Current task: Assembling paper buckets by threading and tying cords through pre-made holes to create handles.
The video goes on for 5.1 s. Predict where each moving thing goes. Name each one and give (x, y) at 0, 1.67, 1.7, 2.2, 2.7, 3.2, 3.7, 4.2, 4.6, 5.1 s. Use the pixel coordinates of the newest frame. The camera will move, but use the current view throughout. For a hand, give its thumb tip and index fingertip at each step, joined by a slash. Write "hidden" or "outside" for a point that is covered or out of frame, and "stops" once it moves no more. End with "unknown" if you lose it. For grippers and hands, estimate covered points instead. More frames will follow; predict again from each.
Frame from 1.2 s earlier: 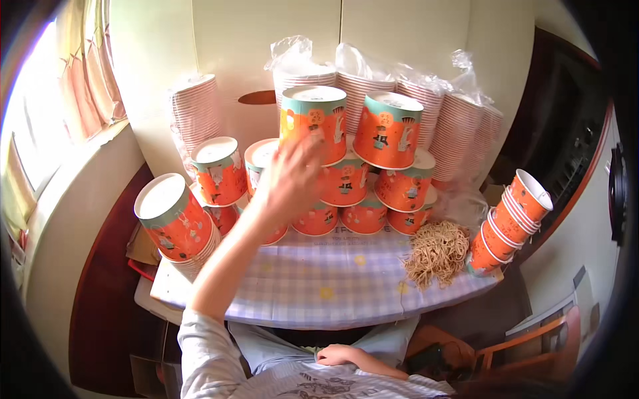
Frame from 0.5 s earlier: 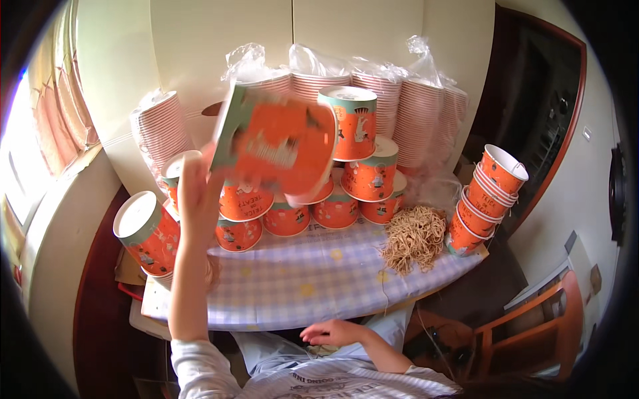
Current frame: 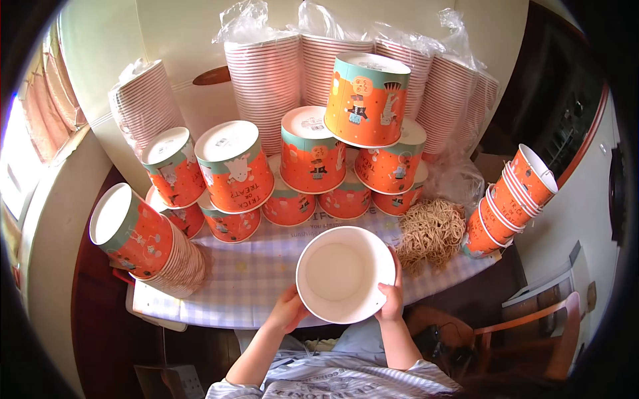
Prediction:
thin tan twine cord: hidden (381, 327) (378, 330) (310, 255) (370, 241) stops
left hand: (306, 288)/(311, 282) (316, 316)/(297, 287) (315, 316)/(297, 287) (343, 308)/(330, 291) (332, 304)/(321, 287) (303, 272)/(298, 261) (303, 274)/(301, 265) stops
right hand: (382, 285)/(387, 247) (386, 323)/(380, 318) (382, 325)/(374, 319) (315, 255)/(309, 249) (311, 256)/(303, 252) (315, 267)/(310, 264) (316, 266)/(317, 264) (317, 262)/(317, 258) stops

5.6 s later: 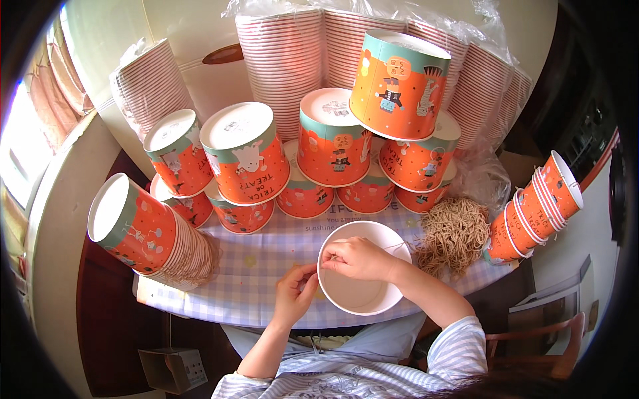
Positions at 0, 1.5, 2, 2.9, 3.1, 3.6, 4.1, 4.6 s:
thin tan twine cord: (393, 246) (392, 248) (395, 248) (323, 269) (318, 269) (323, 275) (326, 271) (324, 267)
left hand: (316, 275)/(317, 266) (290, 257)/(293, 259) (284, 267)/(287, 264) (299, 267)/(302, 269) (292, 273)/(291, 276) (296, 284)/(299, 282) (299, 263)/(314, 255) (303, 249)/(310, 246)

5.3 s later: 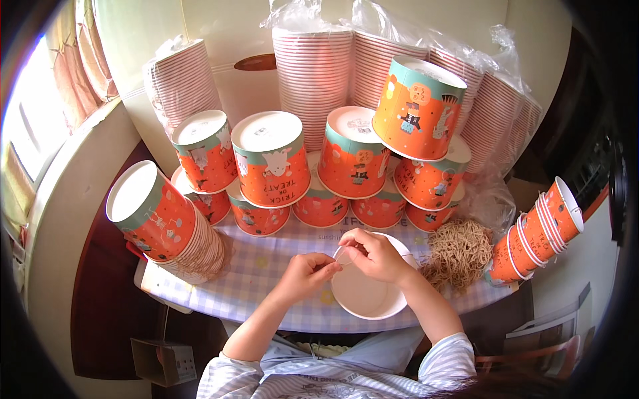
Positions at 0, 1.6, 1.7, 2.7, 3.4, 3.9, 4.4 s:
thin tan twine cord: (339, 251) (330, 267) (330, 267) (335, 260) stops
left hand: (337, 266)/(339, 266) (325, 259)/(322, 257) (324, 259)/(321, 257) (327, 279)/(328, 278) (323, 273)/(327, 263) stops
right hand: (346, 253)/(344, 251) (333, 271)/(333, 258) (333, 271)/(334, 259) (332, 268)/(339, 253) stops

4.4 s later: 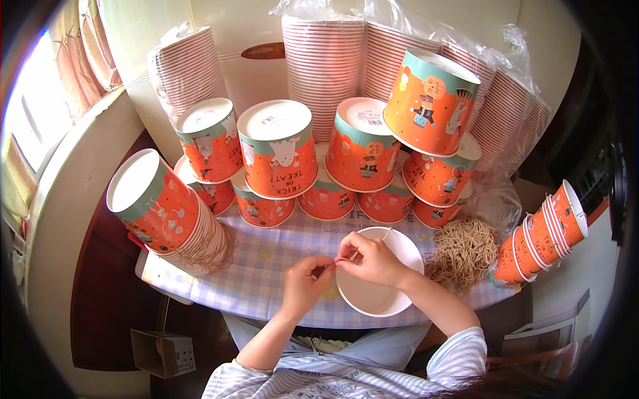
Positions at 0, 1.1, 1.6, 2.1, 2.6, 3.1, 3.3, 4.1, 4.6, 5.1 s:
left hand: (331, 266)/(331, 260) (324, 262)/(323, 250) (329, 261)/(325, 248) (335, 265)/(334, 259) (324, 257)/(322, 255) (333, 262)/(333, 261) stops

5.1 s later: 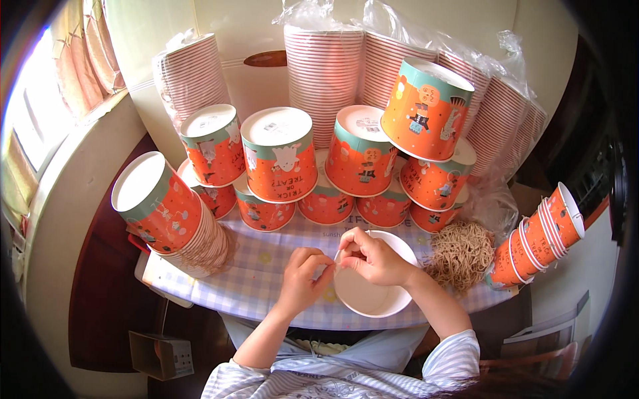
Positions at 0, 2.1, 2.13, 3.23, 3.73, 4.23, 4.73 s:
orange Halloween paper bucket: (375, 274) (370, 271) (370, 271) (352, 260) (350, 256) (349, 256) (361, 267)
thin tan twine cord: (337, 255) (322, 329) (322, 329) (347, 358) (371, 295) (345, 250) (352, 250)
left hand: (331, 268)/(329, 262) (332, 296)/(335, 296) (333, 296)/(336, 296) (363, 312)/(370, 307) (371, 305)/(372, 290) (303, 237)/(305, 230) (322, 256)/(321, 251)
right hand: (344, 262)/(344, 248) (324, 354)/(317, 351) (324, 354)/(318, 351) (416, 335)/(395, 362) (442, 240)/(421, 271) (404, 242)/(366, 252) (361, 251)/(354, 242)

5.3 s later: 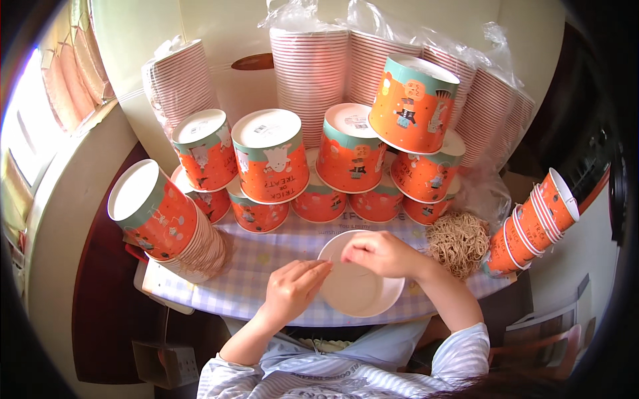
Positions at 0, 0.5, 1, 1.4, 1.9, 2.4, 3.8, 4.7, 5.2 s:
thin tan twine cord: (334, 260) (327, 270) (320, 269) (324, 267) (321, 272) (322, 269) (326, 262) (322, 259) (318, 260)
left hand: (323, 272)/(327, 264) (326, 288)/(340, 276) (338, 290)/(346, 279) (310, 282)/(308, 268) (311, 276)/(315, 265) (312, 279)/(315, 268) (321, 266)/(322, 262) (311, 262)/(312, 264) (312, 260)/(311, 259)
right hand: (346, 261)/(346, 263) (332, 264)/(323, 274) (326, 267)/(320, 271) (329, 268)/(325, 268) (329, 273)/(325, 269) (324, 269)/(323, 265) (329, 264)/(328, 267) (329, 267)/(323, 259) (323, 275)/(322, 274)

